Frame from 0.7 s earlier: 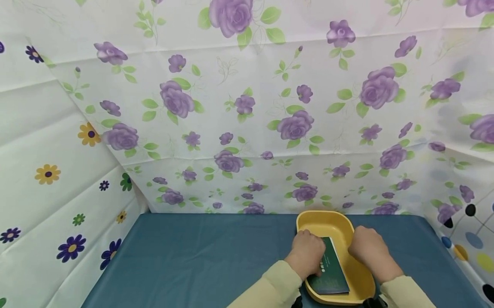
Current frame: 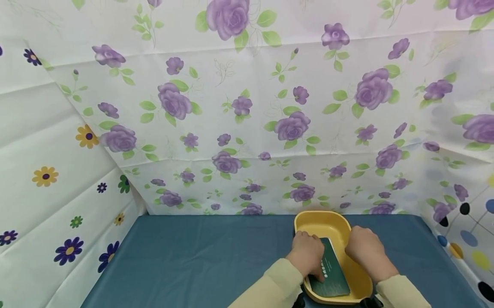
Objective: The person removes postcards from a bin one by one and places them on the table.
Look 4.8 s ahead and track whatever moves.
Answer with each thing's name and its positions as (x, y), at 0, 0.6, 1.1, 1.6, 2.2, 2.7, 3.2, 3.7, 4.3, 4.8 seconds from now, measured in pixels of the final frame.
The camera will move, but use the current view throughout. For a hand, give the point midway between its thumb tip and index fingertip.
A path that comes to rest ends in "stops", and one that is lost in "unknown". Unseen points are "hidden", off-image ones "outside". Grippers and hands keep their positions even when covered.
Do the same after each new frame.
green postcard with small white text: (328, 268) (327, 266) (324, 264) (318, 245) (300, 221) (274, 220) (275, 241) stops
left hand: (315, 259) (313, 257) (320, 243) (307, 225) (282, 213) (256, 210) (258, 228) (260, 233) (264, 234) (264, 235)

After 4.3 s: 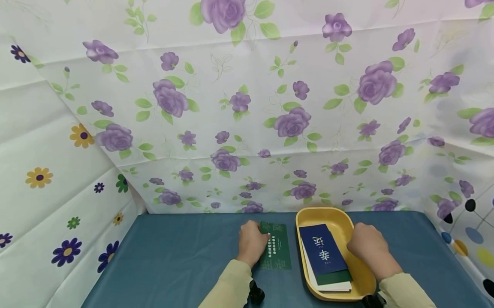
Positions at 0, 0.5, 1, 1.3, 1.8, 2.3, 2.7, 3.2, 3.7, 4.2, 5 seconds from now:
green postcard with small white text: (275, 246) (275, 245) (280, 255) stops
blue postcard with white characters: (322, 248) (322, 248) (322, 248) (322, 248) (322, 248) (333, 252) (332, 249) (333, 253) (334, 259) (333, 257) (321, 241)
left hand: (264, 233) (264, 233) (269, 224) (286, 214) (323, 239) (320, 247) (324, 249) (321, 246) (319, 247) (316, 243) (308, 225)

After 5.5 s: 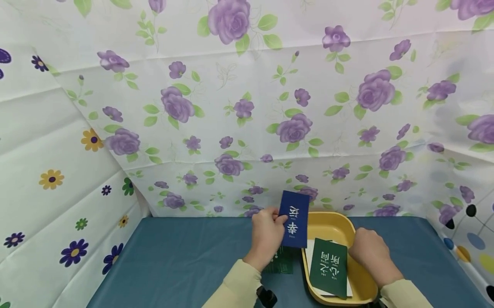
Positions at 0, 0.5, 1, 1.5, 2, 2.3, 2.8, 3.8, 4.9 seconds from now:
blue postcard with white characters: (293, 220) (264, 222) (261, 238) (264, 245) (263, 247) stops
left hand: (281, 211) (252, 217) (250, 231) (252, 239) (249, 240) (250, 242) (250, 244) (252, 244) (296, 223)

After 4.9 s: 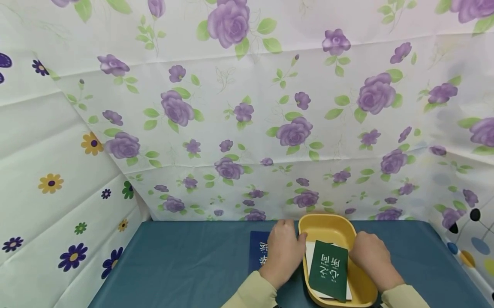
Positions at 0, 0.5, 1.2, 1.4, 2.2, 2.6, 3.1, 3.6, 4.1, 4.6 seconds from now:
green postcard with large white characters: (329, 270) (329, 270) (339, 268) (338, 267) (339, 269) (339, 270) (339, 269) (339, 272) (337, 268) (326, 262)
left hand: (296, 227) (321, 239) (331, 258) (327, 259) (327, 259) (325, 258) (326, 260) (324, 258) (324, 261) (315, 255)

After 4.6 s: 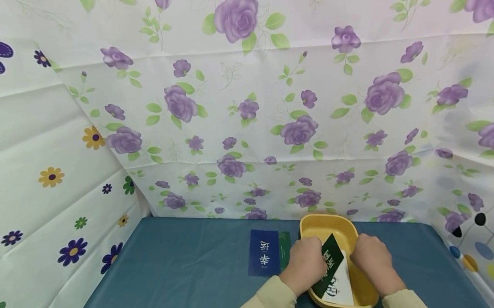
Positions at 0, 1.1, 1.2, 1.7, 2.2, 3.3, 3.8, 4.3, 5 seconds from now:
green postcard with large white characters: (328, 263) (269, 222) (263, 223) (252, 241) (252, 248) stops
left hand: (317, 255) (260, 218) (255, 220) (239, 236) (239, 241) (242, 245) (242, 248) (241, 245) (278, 225)

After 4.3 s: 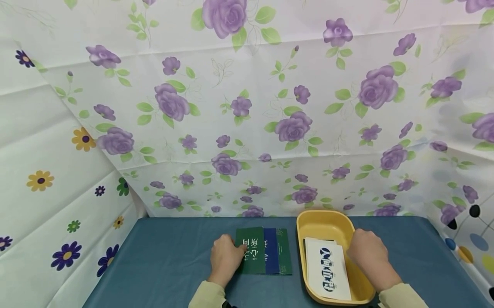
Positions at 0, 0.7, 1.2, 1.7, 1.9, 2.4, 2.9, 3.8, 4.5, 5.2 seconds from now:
white postcard with blue characters: (327, 269) (327, 269) (327, 269) (334, 271) (335, 271) (336, 271) (338, 271) (338, 270) (338, 271) (327, 266)
left hand: (238, 244) (274, 223) (313, 237) (326, 253) (324, 255) (322, 256) (321, 256) (325, 259) (323, 255) (312, 251)

